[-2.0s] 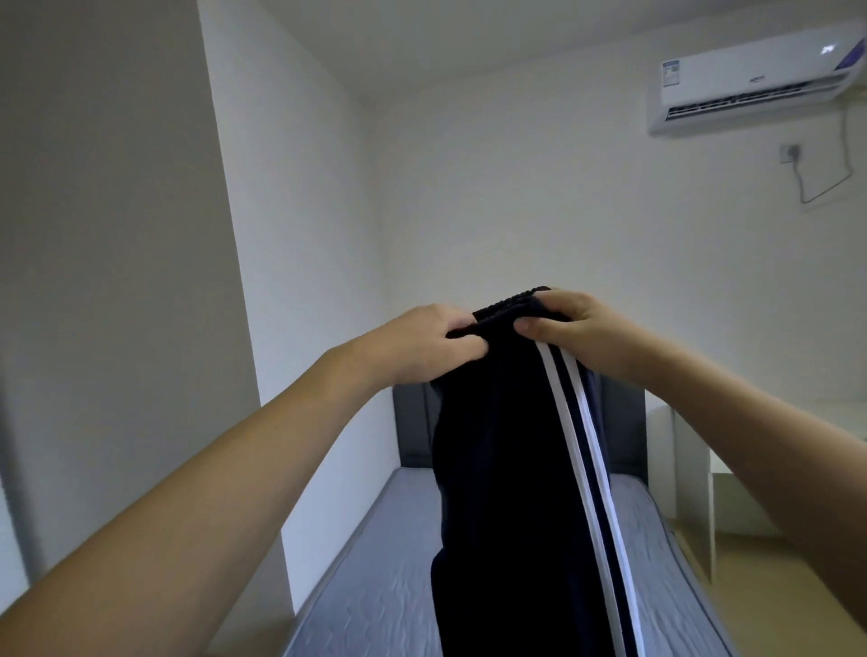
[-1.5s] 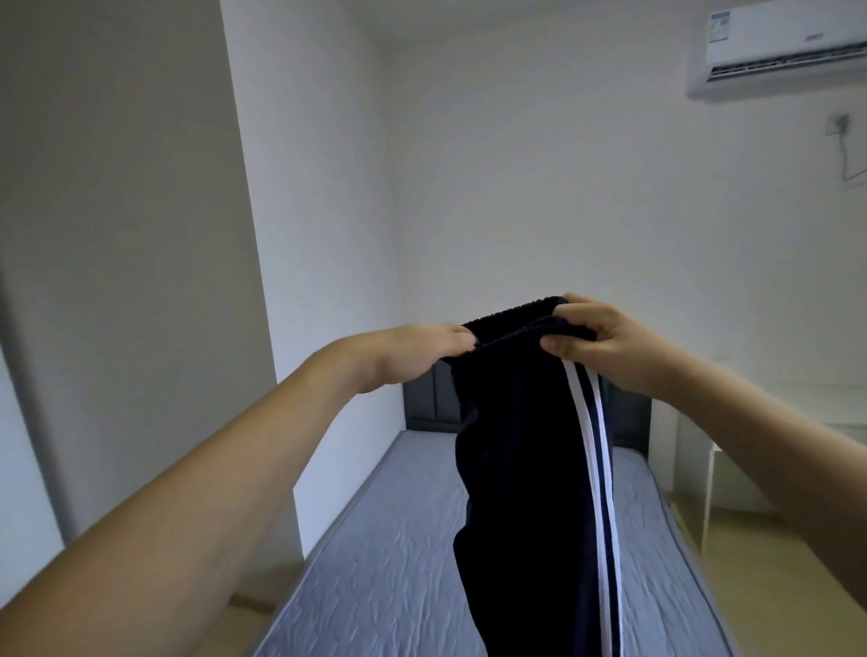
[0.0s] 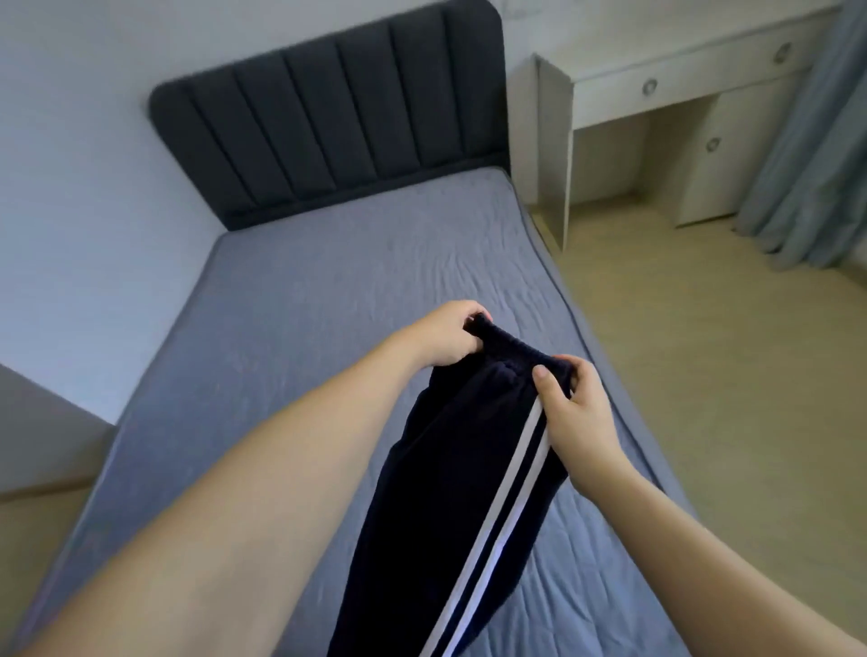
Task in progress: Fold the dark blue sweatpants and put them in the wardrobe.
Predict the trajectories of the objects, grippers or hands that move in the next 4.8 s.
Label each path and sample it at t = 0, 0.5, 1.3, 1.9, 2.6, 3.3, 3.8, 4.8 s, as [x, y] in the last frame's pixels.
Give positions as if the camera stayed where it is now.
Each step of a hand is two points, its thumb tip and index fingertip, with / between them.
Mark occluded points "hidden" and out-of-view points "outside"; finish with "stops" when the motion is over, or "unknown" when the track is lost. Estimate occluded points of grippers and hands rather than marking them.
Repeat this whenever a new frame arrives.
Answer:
dark blue sweatpants with white stripes: [440, 522] [547, 528] [525, 486] [519, 497] [459, 540] [427, 608] [404, 621] [437, 603]
left hand: [475, 346]/[486, 334] [583, 416]/[577, 410] [538, 396]/[521, 397] [518, 445]/[508, 449] [397, 566]/[391, 583] outside outside outside/[227, 654]
right hand: [537, 365]/[543, 362] [626, 443]/[631, 436] [641, 450]/[637, 427] [596, 452]/[593, 428] [506, 527]/[499, 502] [360, 621]/[335, 605] [328, 631]/[320, 598] outside/[387, 656]

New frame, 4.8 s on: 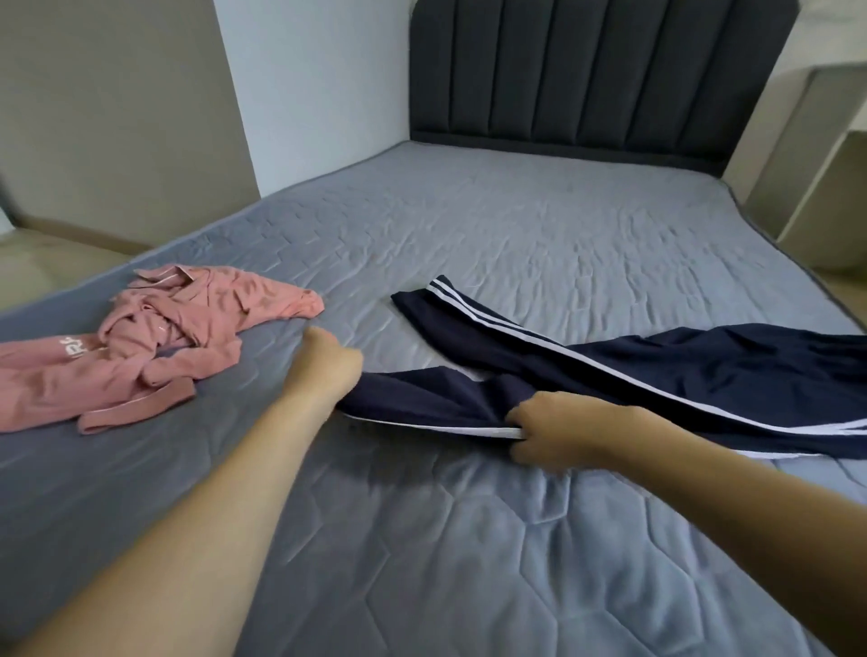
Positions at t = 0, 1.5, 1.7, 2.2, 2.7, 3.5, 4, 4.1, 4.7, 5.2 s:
dark blue sweatpants with white stripes: [650, 386] [618, 415] [617, 402] [598, 435] [517, 443] [732, 390] [746, 425] [732, 419] [707, 417] [708, 409]
left hand: [344, 360]/[325, 341] [311, 465]/[325, 455] [308, 532]/[319, 506] [367, 414]/[356, 425] [218, 411]/[203, 412] [765, 267]/[750, 275] [800, 339]/[747, 352] [807, 331]/[751, 342] [744, 347]/[711, 350] [656, 361]/[607, 361]
right hand: [514, 444]/[524, 442] [544, 478]/[536, 471] [552, 490]/[561, 494] [424, 548]/[417, 480] [252, 483]/[265, 497] outside outside outside [817, 388]/[825, 368] [809, 389]/[825, 369]

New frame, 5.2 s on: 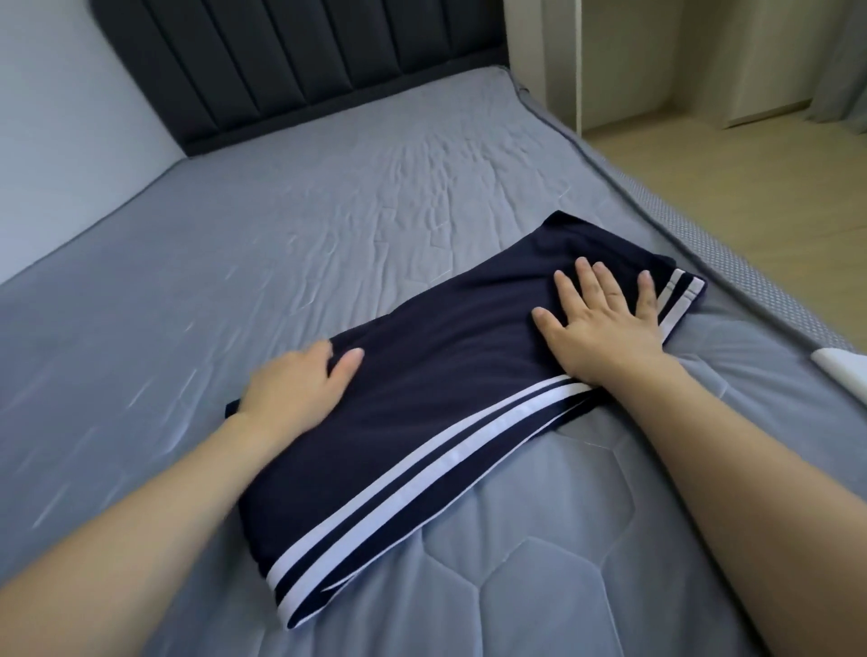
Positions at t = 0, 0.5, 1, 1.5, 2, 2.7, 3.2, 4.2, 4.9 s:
dark blue sweatpants with white stripes: [447, 379] [468, 361] [444, 367] [428, 383] [209, 537] [331, 417] [452, 404] [391, 399] [387, 406]
left hand: [358, 354]/[326, 371] [417, 373]/[393, 342] [348, 525]/[395, 434] [272, 445]/[302, 388] outside/[26, 567] [239, 250]/[256, 262] [416, 302]/[404, 323] [383, 514]/[391, 507] [414, 607]/[427, 600]
right hand: [538, 306]/[560, 267] [536, 311]/[563, 270] [534, 308]/[561, 268] [353, 590]/[348, 483] outside [410, 332]/[414, 386] [562, 339]/[579, 339] [536, 343]/[549, 333] [536, 345]/[555, 340]

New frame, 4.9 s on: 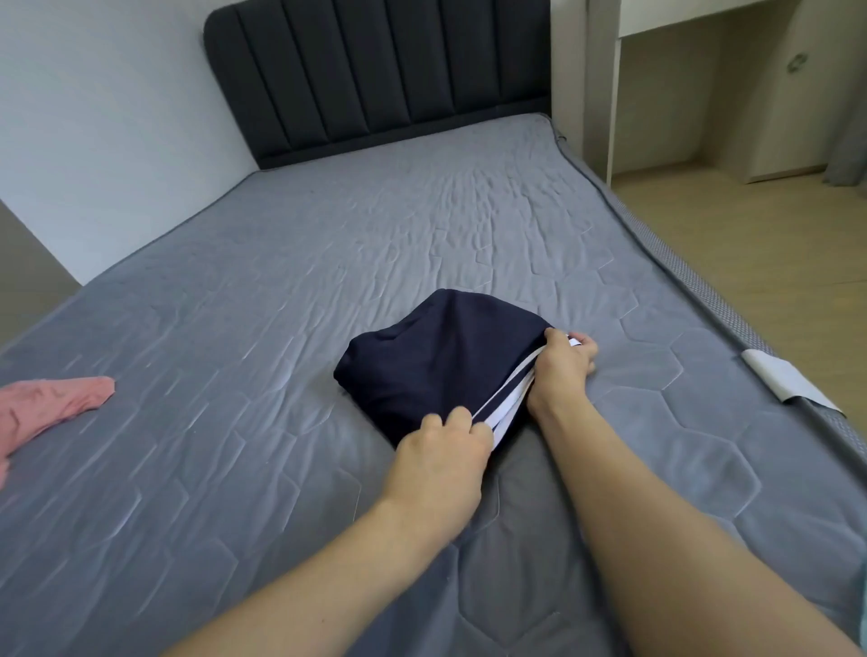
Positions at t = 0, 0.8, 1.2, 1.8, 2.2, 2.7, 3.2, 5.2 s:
left hand: [459, 483]/[471, 469] [406, 441]/[421, 438] [391, 447]/[381, 470] [389, 317]/[370, 329] [420, 302]/[418, 333] unknown
right hand: [551, 336]/[565, 334] [543, 333]/[560, 330] [516, 315]/[569, 344] [485, 325]/[497, 340] [484, 282]/[476, 298] unknown

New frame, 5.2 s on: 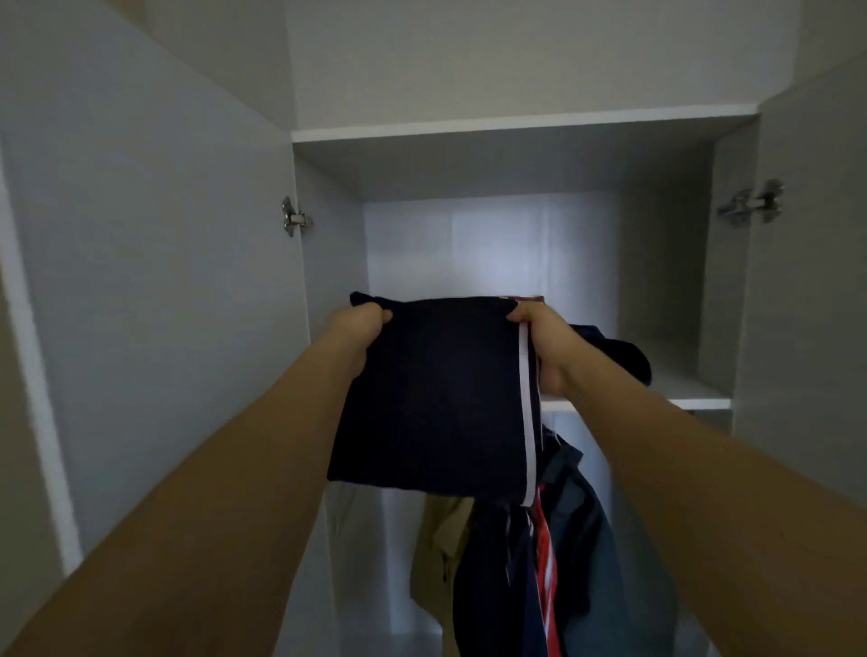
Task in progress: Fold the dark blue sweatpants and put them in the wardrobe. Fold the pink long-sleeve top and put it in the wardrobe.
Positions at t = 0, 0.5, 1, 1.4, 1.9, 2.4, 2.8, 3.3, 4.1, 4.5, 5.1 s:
dark blue sweatpants with white stripes: [440, 393] [426, 293] [422, 328] [426, 335] [411, 315] hidden hidden hidden hidden hidden hidden
right hand: [507, 319]/[489, 325] [456, 247]/[465, 256] [445, 302]/[452, 301] [445, 315]/[449, 313] [535, 268]/[547, 251] outside unknown

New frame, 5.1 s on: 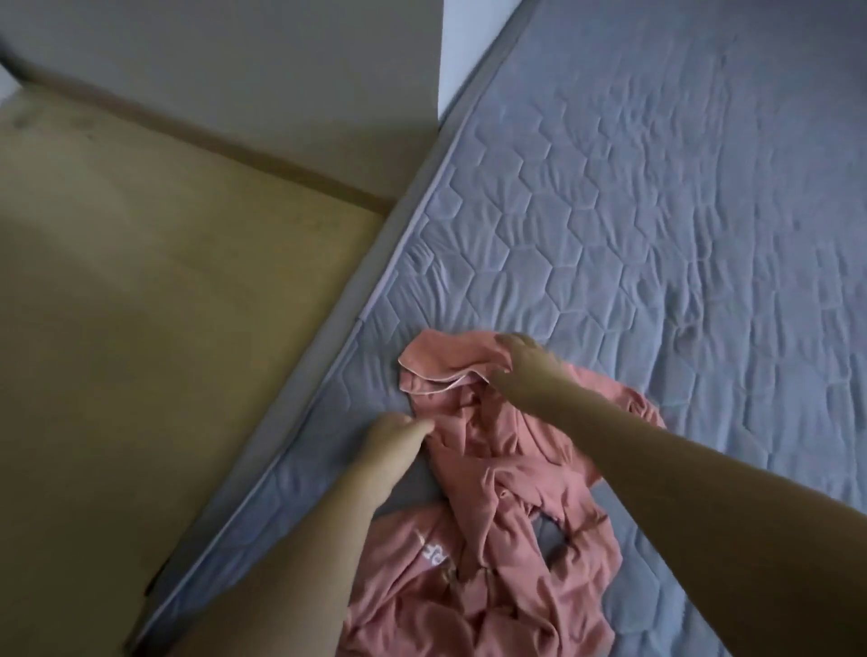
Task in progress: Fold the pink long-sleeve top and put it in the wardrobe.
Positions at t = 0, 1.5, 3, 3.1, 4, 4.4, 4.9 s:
pink long-sleeve top: [494, 508] hidden outside outside outside outside outside

